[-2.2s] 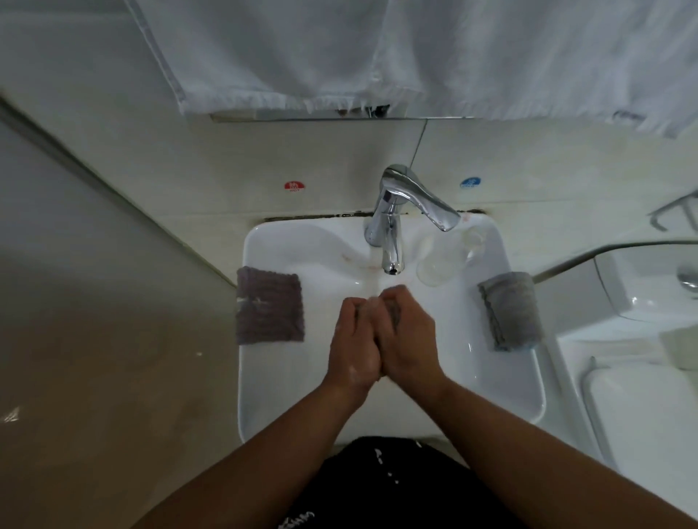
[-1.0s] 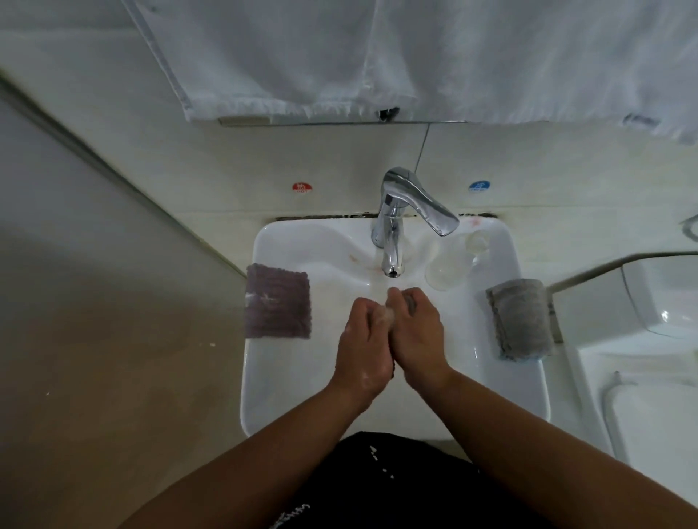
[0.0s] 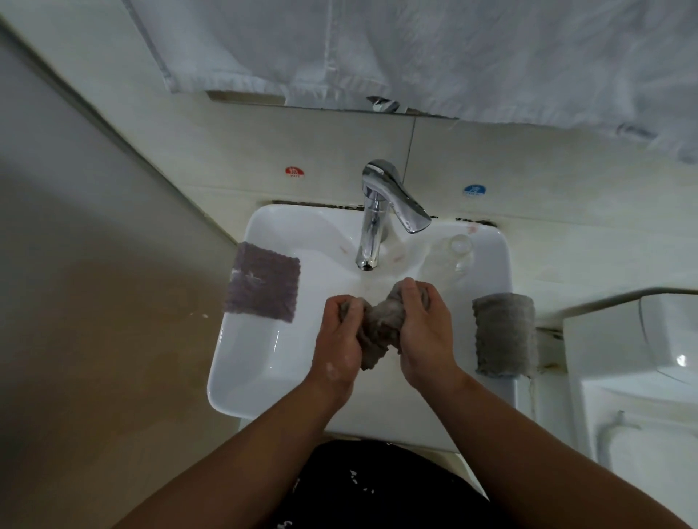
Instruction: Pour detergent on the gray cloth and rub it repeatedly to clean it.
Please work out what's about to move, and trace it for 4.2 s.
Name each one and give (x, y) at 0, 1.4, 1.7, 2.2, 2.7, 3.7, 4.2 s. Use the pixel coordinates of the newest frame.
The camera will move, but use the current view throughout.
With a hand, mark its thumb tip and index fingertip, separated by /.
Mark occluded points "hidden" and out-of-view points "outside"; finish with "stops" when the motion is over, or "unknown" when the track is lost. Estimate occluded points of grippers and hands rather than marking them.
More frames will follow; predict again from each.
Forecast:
wet gray cloth: (381, 324) (365, 312) (363, 317) (372, 311) (378, 313) (379, 319) (364, 317)
left hand: (358, 303)/(363, 309) (350, 287)/(354, 298) (356, 293)/(357, 304) (357, 291)/(364, 303) (373, 297)/(374, 310) (372, 305)/(371, 322) (356, 290)/(361, 299)
right hand: (407, 280)/(396, 293) (356, 299)/(355, 310) (367, 292)/(366, 304) (363, 292)/(366, 310) (385, 277)/(381, 296) (388, 280)/(385, 300) (365, 296)/(363, 319)

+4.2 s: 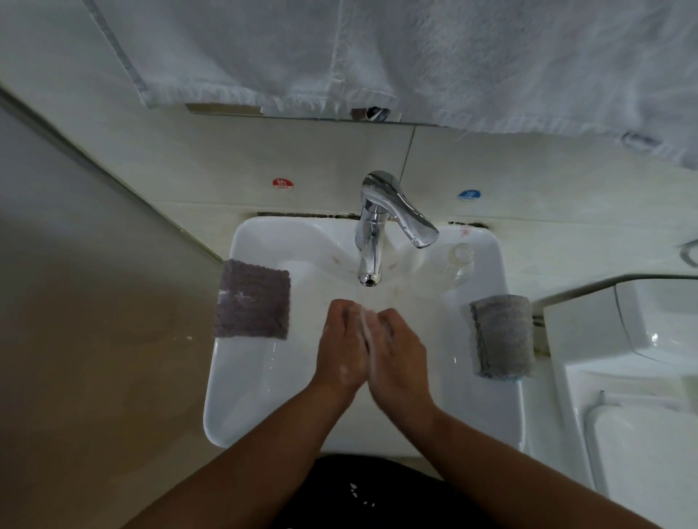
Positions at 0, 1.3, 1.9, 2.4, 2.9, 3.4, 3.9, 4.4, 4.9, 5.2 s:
wet gray cloth: (370, 334) (385, 334) (380, 335) (382, 342) (374, 323) (383, 325) (382, 332) (380, 331) (386, 337) (374, 331)
left hand: (358, 306)/(365, 315) (373, 313)/(376, 329) (360, 314)/(356, 332) (381, 318)/(379, 331) (356, 297)/(356, 303) (375, 311)/(375, 327) (382, 307)/(375, 320) (364, 310)/(364, 321) (381, 314)/(381, 335) (366, 306)/(370, 323)
right hand: (370, 312)/(369, 337) (387, 296)/(388, 313) (399, 287)/(395, 308) (390, 300)/(386, 321) (363, 308)/(366, 326) (384, 290)/(382, 304) (386, 306)/(380, 325) (367, 315)/(372, 331) (385, 289)/(385, 309) (378, 296)/(379, 320)

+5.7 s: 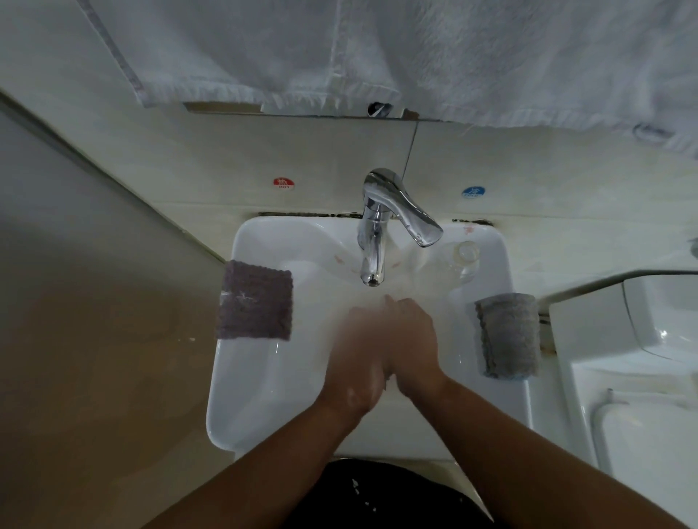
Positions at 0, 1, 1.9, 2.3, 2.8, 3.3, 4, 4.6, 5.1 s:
wet gray cloth: (386, 342) (368, 333) (383, 338) (371, 339) (375, 336) (384, 341) (388, 339) (372, 334) (371, 344)
left hand: (384, 316)/(380, 334) (321, 315)/(323, 325) (371, 317)/(376, 330) (363, 317)/(365, 329) (358, 308)/(368, 312) (385, 317)/(381, 331) (383, 317)/(382, 334) (375, 309)/(373, 323) (330, 316)/(334, 326)
right hand: (388, 295)/(384, 321) (405, 284)/(398, 302) (385, 291)/(384, 314) (372, 302)/(373, 324) (366, 311)/(367, 334) (391, 302)/(384, 319) (391, 292)/(388, 312) (374, 305)/(375, 319) (401, 299)/(398, 315)

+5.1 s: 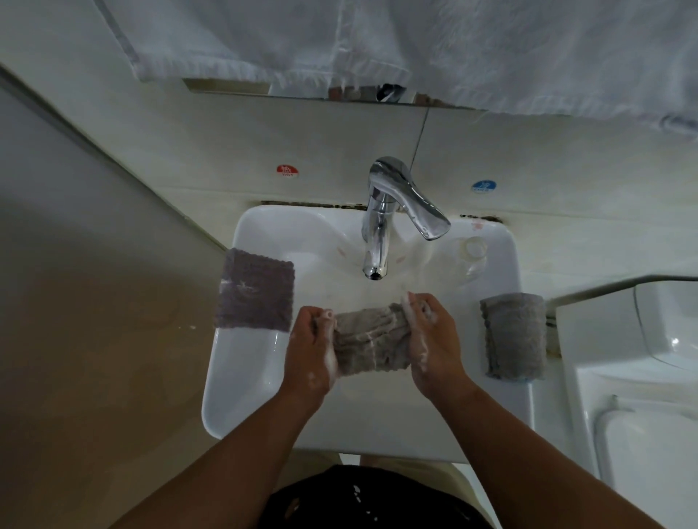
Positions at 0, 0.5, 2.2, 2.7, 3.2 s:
wet gray cloth: (372, 339) (389, 336) (396, 338) (378, 335) (382, 340)
left hand: (331, 309)/(334, 320) (384, 306)/(383, 323) (391, 323)/(386, 335) (368, 312)/(379, 319) (369, 310)/(370, 322)
right hand: (404, 294)/(400, 311) (391, 290)/(386, 308) (390, 286)/(395, 316) (380, 291)/(381, 321) (411, 288)/(408, 317)

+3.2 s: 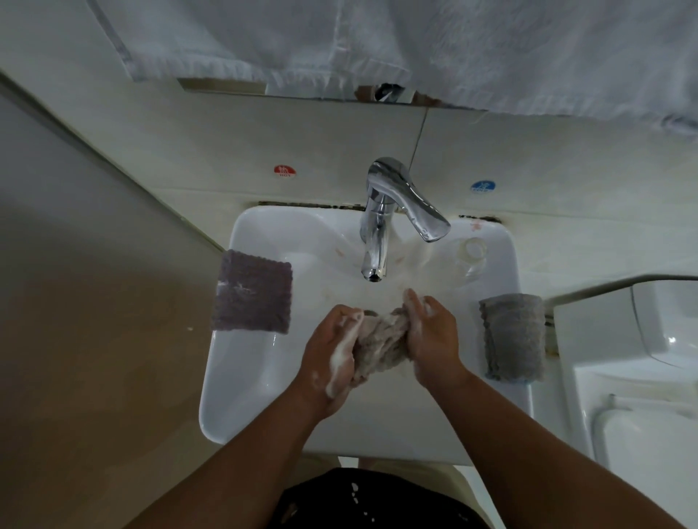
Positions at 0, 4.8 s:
left hand: (368, 312)/(369, 324) (362, 313)/(372, 310)
right hand: (410, 289)/(406, 318) (373, 298)/(374, 325)

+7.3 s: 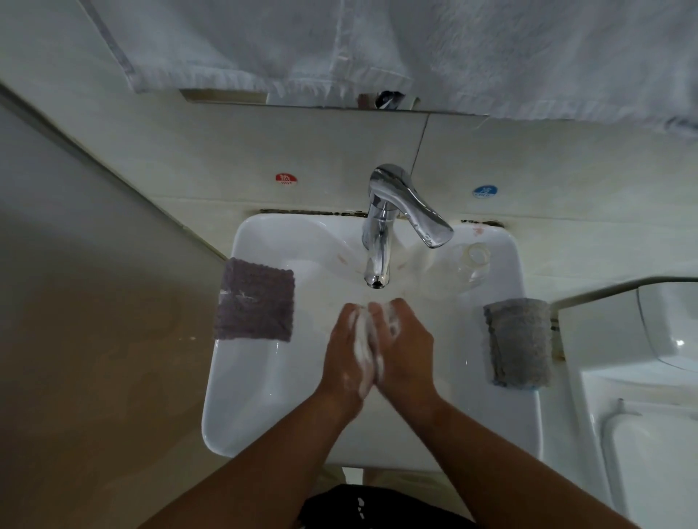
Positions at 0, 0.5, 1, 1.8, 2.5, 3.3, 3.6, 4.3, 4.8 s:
wet gray cloth: (372, 339) (381, 340) (390, 340) (397, 296) (370, 349) (384, 324) (378, 316) (382, 308) (367, 325)
chrome faucet lever: (413, 206) (413, 206) (413, 206) (408, 193) stops

